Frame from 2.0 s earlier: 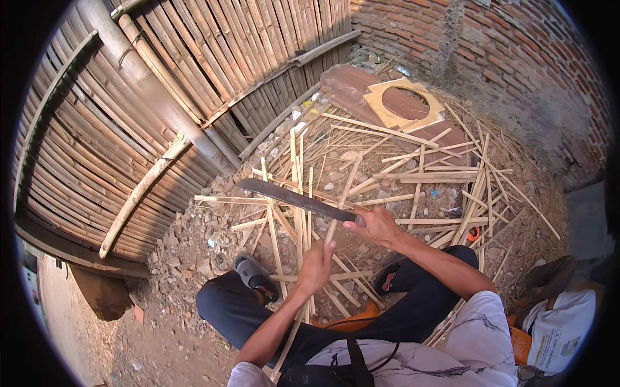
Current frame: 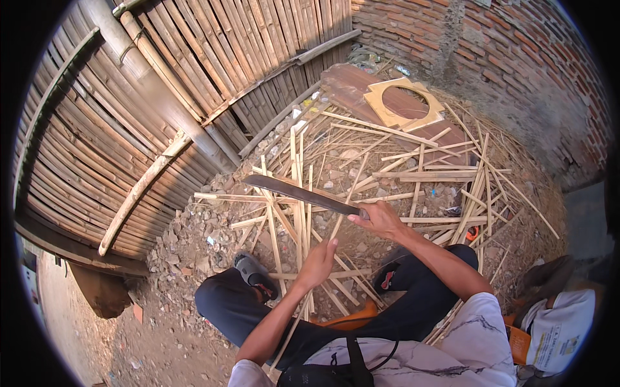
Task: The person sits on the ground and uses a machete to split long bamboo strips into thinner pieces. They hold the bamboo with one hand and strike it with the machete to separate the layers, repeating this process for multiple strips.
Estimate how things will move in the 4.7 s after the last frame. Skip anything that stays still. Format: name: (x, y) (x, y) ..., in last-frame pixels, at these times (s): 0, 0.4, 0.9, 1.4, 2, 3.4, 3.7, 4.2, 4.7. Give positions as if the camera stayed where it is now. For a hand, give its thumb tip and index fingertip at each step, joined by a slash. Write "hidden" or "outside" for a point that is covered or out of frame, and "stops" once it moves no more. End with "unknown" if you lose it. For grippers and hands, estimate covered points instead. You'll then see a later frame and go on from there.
machete: (314, 198) (333, 166) (301, 210) (306, 205) (305, 216) (315, 185) (323, 175) (315, 192) (309, 199)
left hand: (333, 240)/(333, 247) (335, 239)/(335, 257) (336, 234)/(335, 255) (332, 238)/(331, 256) (331, 236)/(333, 258) (336, 238)/(332, 255) (334, 235)/(330, 259) (332, 241)/(326, 265) (331, 237)/(325, 264)
right hand: (352, 213)/(365, 211) (362, 194)/(373, 198) (341, 227)/(358, 219) (345, 220)/(359, 213) (345, 229)/(361, 220) (348, 210)/(365, 208) (358, 202)/(374, 203) (353, 209)/(366, 205) (347, 217)/(360, 209)

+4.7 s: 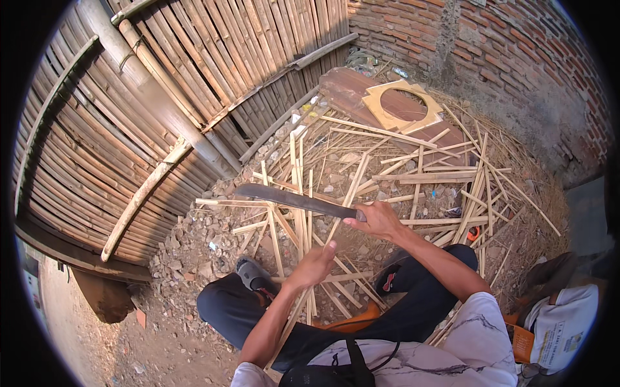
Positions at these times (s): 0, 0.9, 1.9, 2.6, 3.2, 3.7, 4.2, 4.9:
machete: (309, 203) (320, 186) (421, 156) (306, 210) (307, 207) (305, 210) (314, 197) (400, 159)
left hand: (331, 241)/(326, 267) (331, 243)/(325, 267) (330, 244)/(325, 268) (331, 242)/(327, 251) (332, 245)/(329, 254) (328, 242)/(328, 266) (325, 243)/(324, 268) (327, 248)/(324, 271)
right hand: (347, 221)/(360, 213) (355, 210)/(370, 208) (416, 161)/(420, 179) (346, 225)/(362, 218) (345, 223)/(359, 219) (347, 221)/(358, 215) (351, 215)/(364, 210) (402, 168)/(407, 188)

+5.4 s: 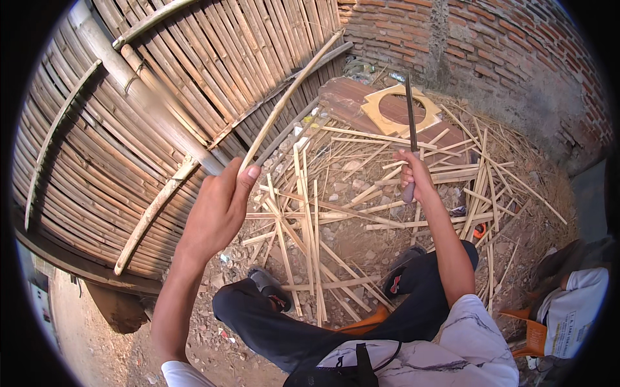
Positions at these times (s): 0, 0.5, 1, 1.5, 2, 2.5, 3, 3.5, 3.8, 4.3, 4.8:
machete: (413, 134) (415, 117) (428, 109) (438, 118) (438, 109) (392, 122) (398, 118) (397, 147) (392, 178) (378, 173) (357, 147)
long bamboo strip: (248, 163) (317, 167) (380, 187) (388, 179) (392, 180) (377, 188) (373, 186) (355, 190) (374, 191) (375, 192) (381, 172)
left hand: (257, 167)/(246, 186) (328, 171)/(319, 170) (376, 200)/(367, 197) (381, 227)/(378, 229) (372, 244)/(368, 245) (364, 267)/(364, 261) (356, 250)/(346, 243) (354, 207)/(347, 201) (370, 210)/(363, 205) (378, 210)/(362, 185) (371, 195)/(378, 158)
right hand: (403, 151)/(396, 158) (403, 144)/(386, 144) (414, 154)/(389, 149) (412, 147)/(396, 146) (411, 150)/(390, 153) (385, 170)/(369, 174) (384, 172)/(364, 175) (388, 181)/(375, 189) (373, 219)/(369, 218) (369, 223)/(364, 230) (363, 230)/(361, 235)

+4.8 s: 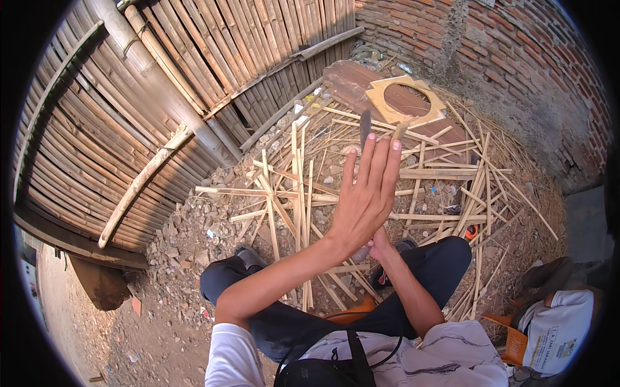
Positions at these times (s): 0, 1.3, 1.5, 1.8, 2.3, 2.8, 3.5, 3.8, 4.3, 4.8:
machete: (365, 131) (376, 185) (380, 183) (381, 185) (382, 182) (384, 182) (397, 176) (446, 147) (480, 144) (444, 140)
long bamboo strip: (387, 160) (369, 188) (374, 183) (378, 177) (376, 177) (378, 177) (384, 176) (427, 155) (332, 164) (362, 228)
thin bamboo shaving: hidden (379, 125) (374, 136) (394, 176) (323, 61) (380, 26) hidden hidden hidden hidden
left hand: (381, 181)/(397, 143) (407, 123)/(408, 106) (405, 129)/(412, 112) (401, 130)/(408, 116) (401, 111)/(395, 112) (388, 90)/(384, 85) (345, 238)/(348, 209) (352, 199)/(342, 201) (263, 223)/(248, 233) (291, 312)/(285, 312)
right hand: (362, 217)/(359, 223) (359, 209)/(355, 208) (360, 209)/(361, 210) (360, 210)/(364, 210) (359, 209)/(365, 211) (359, 209)/(367, 213) (370, 200)/(374, 204) (420, 170)/(416, 179) (462, 171)/(439, 167) (417, 176)/(411, 186)

